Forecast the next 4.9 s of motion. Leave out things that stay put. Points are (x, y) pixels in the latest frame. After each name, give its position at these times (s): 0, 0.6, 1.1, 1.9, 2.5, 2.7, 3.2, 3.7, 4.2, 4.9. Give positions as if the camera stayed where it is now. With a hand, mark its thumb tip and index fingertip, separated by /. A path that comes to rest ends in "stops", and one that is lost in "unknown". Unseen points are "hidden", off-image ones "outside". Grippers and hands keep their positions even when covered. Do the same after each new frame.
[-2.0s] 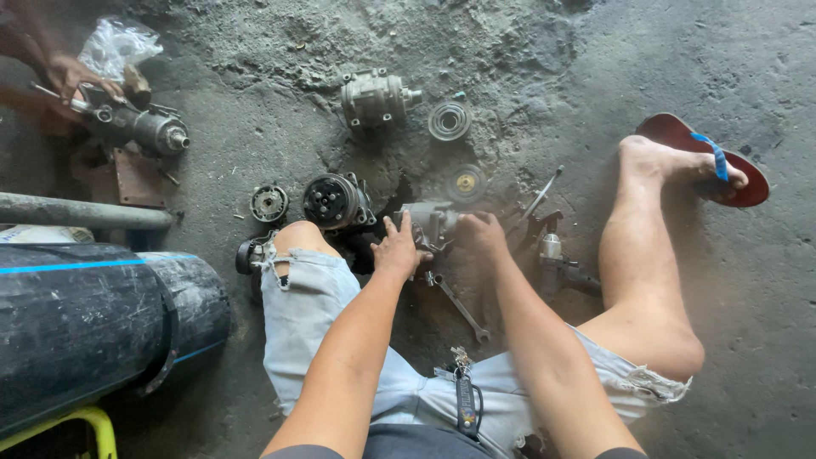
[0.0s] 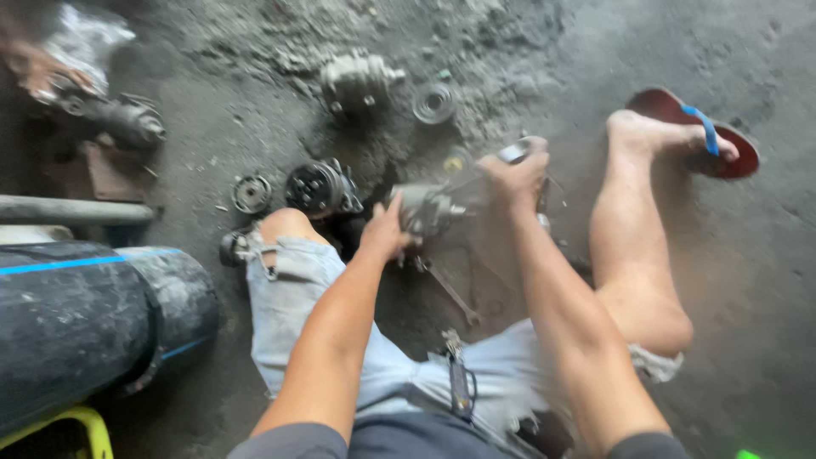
grey compressor with red wire: (423, 210) (435, 200) (435, 194) (424, 209) (424, 206) (425, 206) (427, 197) stops
black clutch coil ring with wire: (514, 154) (532, 183) (528, 185) (590, 130) (578, 128) (539, 157) (390, 288) (272, 392) hidden hidden
silver ribbed compressor body: (249, 246) (249, 246) (249, 246) (249, 246) (249, 246) (249, 246) (249, 246) (249, 246) (249, 246) (285, 253)
black clutch pulley: (231, 249) (231, 249) (231, 249) (231, 249) (231, 249) (231, 249) (231, 249) (231, 249) (231, 249) (253, 252)
left hand: (419, 241)/(403, 186) (440, 231)/(412, 173) (449, 220)/(417, 173) (433, 243)/(400, 196) (434, 239)/(401, 191) (435, 240)/(403, 188) (352, 118)/(346, 113) (260, 365)/(247, 370) (229, 254)/(218, 261) (250, 223)/(256, 230)
right hand: (481, 164)/(499, 155) (507, 180)/(529, 169) (503, 183)/(531, 171) (550, 144)/(561, 148) (542, 139)/(583, 124) (511, 176)/(542, 146) (381, 201)/(378, 112) (467, 192)/(473, 169) (504, 229)/(518, 219) (500, 257)/(515, 239)

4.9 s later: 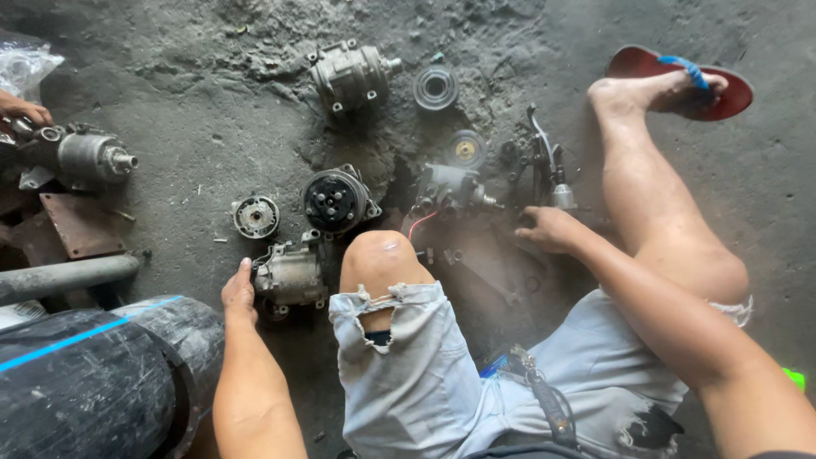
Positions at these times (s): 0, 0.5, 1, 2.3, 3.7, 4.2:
grey compressor with red wire: (453, 189) (453, 189) (453, 189) (415, 123) (407, 100) (407, 100)
silver ribbed compressor body: (294, 274) (279, 281) (249, 294) (393, 238) (420, 190) (438, 189)
black clutch pulley: (256, 280) (238, 288) (205, 303) (383, 248) (401, 183) (431, 200)
dark snap ring pliers: (504, 251) (504, 251) (504, 251) (504, 251) (485, 188) (469, 203)
left hand: (247, 250)/(252, 256) (311, 291)/(285, 276) (259, 300)/(175, 284) (403, 274)/(369, 226) (407, 216)/(377, 167) (442, 216)/(433, 180)
right hand: (518, 234)/(525, 214) (501, 248)/(511, 227) (465, 231)/(473, 224) (411, 153)/(435, 116) (482, 199)/(487, 181) (482, 209)/(478, 212)

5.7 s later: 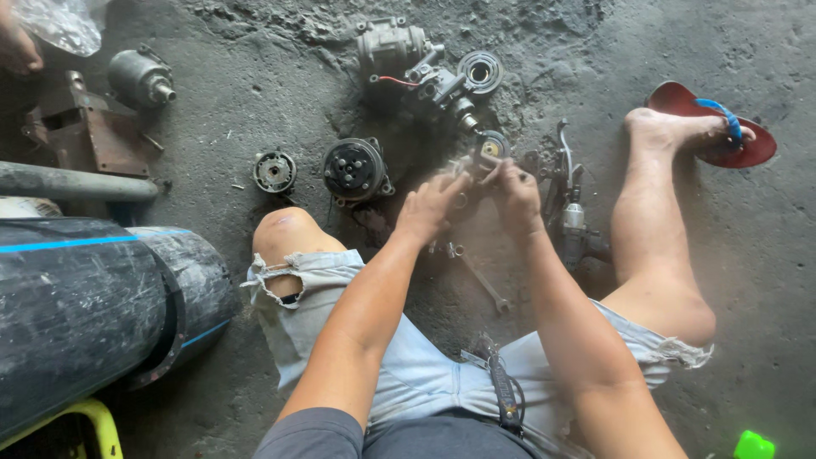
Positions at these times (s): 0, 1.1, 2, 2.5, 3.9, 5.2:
silver ribbed compressor body: (454, 185) (480, 200) (485, 185) (485, 185) (476, 172) (473, 174)
black clutch pulley: (458, 199) (473, 205) (510, 188) (511, 187) (511, 186) (518, 194)
dark snap ring pliers: (491, 172) (556, 181) (574, 158) (572, 160) (578, 160) (580, 162)
left hand: (449, 219)/(471, 173) (480, 232)/(487, 174) (515, 209)/(515, 161) (514, 209)/(516, 160) (517, 210)/(517, 159) (523, 201)/(531, 188)
right hand: (510, 158)/(491, 173) (567, 183)/(568, 157) (570, 167)/(606, 141) (574, 168)/(602, 143) (570, 170)/(611, 152) (564, 176)/(592, 161)

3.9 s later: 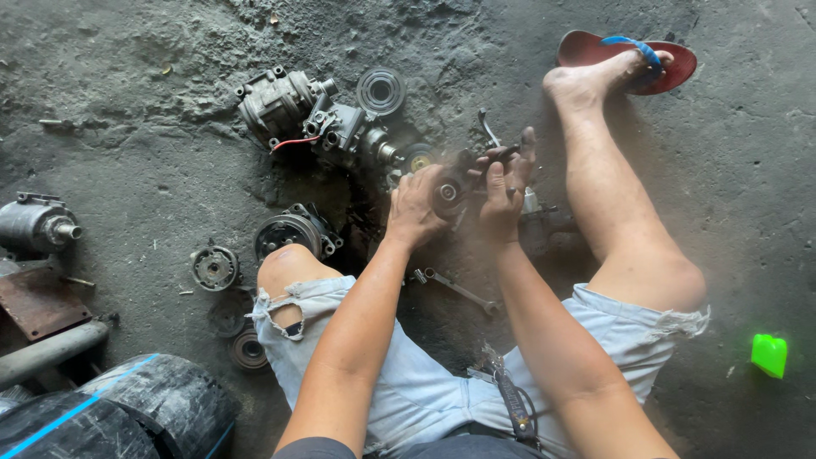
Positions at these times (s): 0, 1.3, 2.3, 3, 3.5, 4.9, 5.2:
silver ribbed compressor body: (408, 191) (407, 192) (404, 190) (400, 187) (401, 188) (408, 223) (401, 224)
black clutch pulley: (447, 193) (458, 196) (452, 198) (447, 197) (441, 199) (349, 212) (349, 209)
dark snap ring pliers: (492, 166) (494, 172) (489, 165) (478, 176) hidden hidden hidden
left hand: (462, 214)/(443, 163) (466, 200)/(469, 186) (459, 224)/(462, 172) (457, 216)/(459, 172) (455, 209)/(457, 173) (338, 183)/(352, 179) (332, 181)/(349, 183)
right hand: (495, 163)/(530, 130) (490, 175)/(513, 149) (493, 173)/(513, 131) (481, 176)/(491, 161) (473, 157)/(472, 161) (426, 240)/(419, 188) (402, 223)/(395, 196)

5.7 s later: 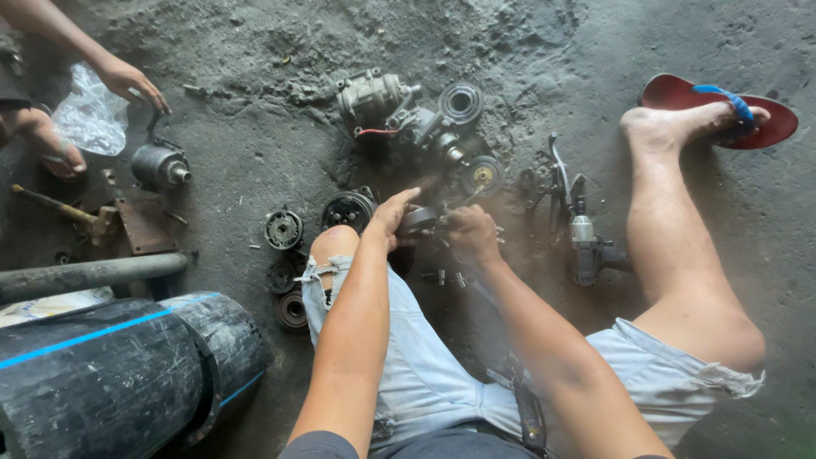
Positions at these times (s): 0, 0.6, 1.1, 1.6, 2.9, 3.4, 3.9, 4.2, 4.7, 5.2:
silver ribbed compressor body: (459, 229) (460, 231) (461, 233) (461, 236) (462, 240) (457, 238) (439, 250) stops
black clutch pulley: (417, 221) (416, 220) (418, 220) (414, 225) (415, 225) (360, 192) (232, 293) (257, 415) outside outside
left hand: (419, 184)/(428, 203) (420, 193)/(418, 205) (411, 190)/(413, 201) (407, 206)/(405, 222) (406, 203)/(406, 216) (332, 160)/(335, 171) (210, 253)/(236, 252) (270, 366)/(243, 373) (345, 453)/outside (339, 450)/outside
right hand: (440, 228)/(442, 220) (442, 242)/(436, 226) (445, 249)/(441, 237) (443, 250)/(440, 239) (442, 248)/(443, 240) (443, 251)/(441, 224) (492, 219)/(499, 190) (517, 207)/(522, 189) (509, 175)/(524, 183) (536, 204)/(541, 188)

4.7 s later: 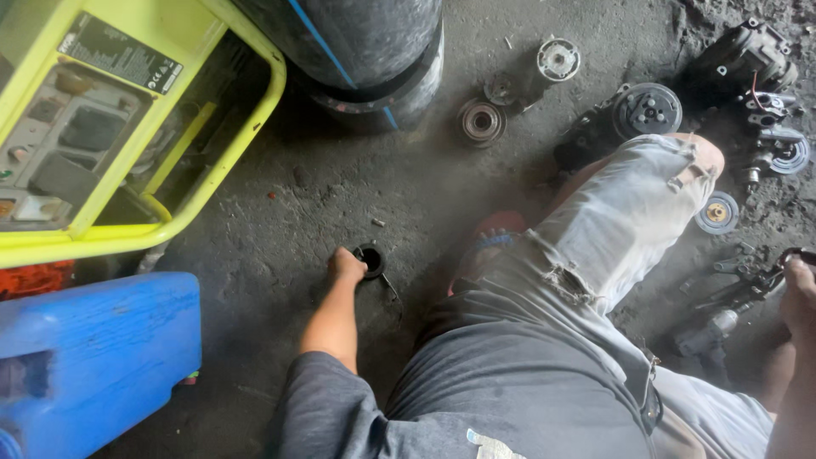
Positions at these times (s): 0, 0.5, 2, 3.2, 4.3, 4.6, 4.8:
grey compressor with red wire: (768, 134) (768, 134) (768, 134) (768, 134) (725, 131) (704, 192) (703, 202)
silver ribbed compressor body: (632, 226) (632, 226) (632, 226) (598, 225) (610, 232) stops
black clutch pulley: (366, 260) (367, 256) hidden (389, 164) stops
left hand: (369, 256)/(345, 246) (368, 249)/(359, 262) (515, 115)/(510, 118) (616, 177)/(583, 185) (693, 187)/(739, 172) (692, 212)/(722, 189) (702, 217)/(736, 185)
right hand: (789, 245)/(775, 261) (786, 284)/(798, 279) (721, 334)/(721, 327) (680, 318)/(680, 314) (689, 313)/(677, 307) (680, 315)/(672, 308) (646, 309)/(645, 306)

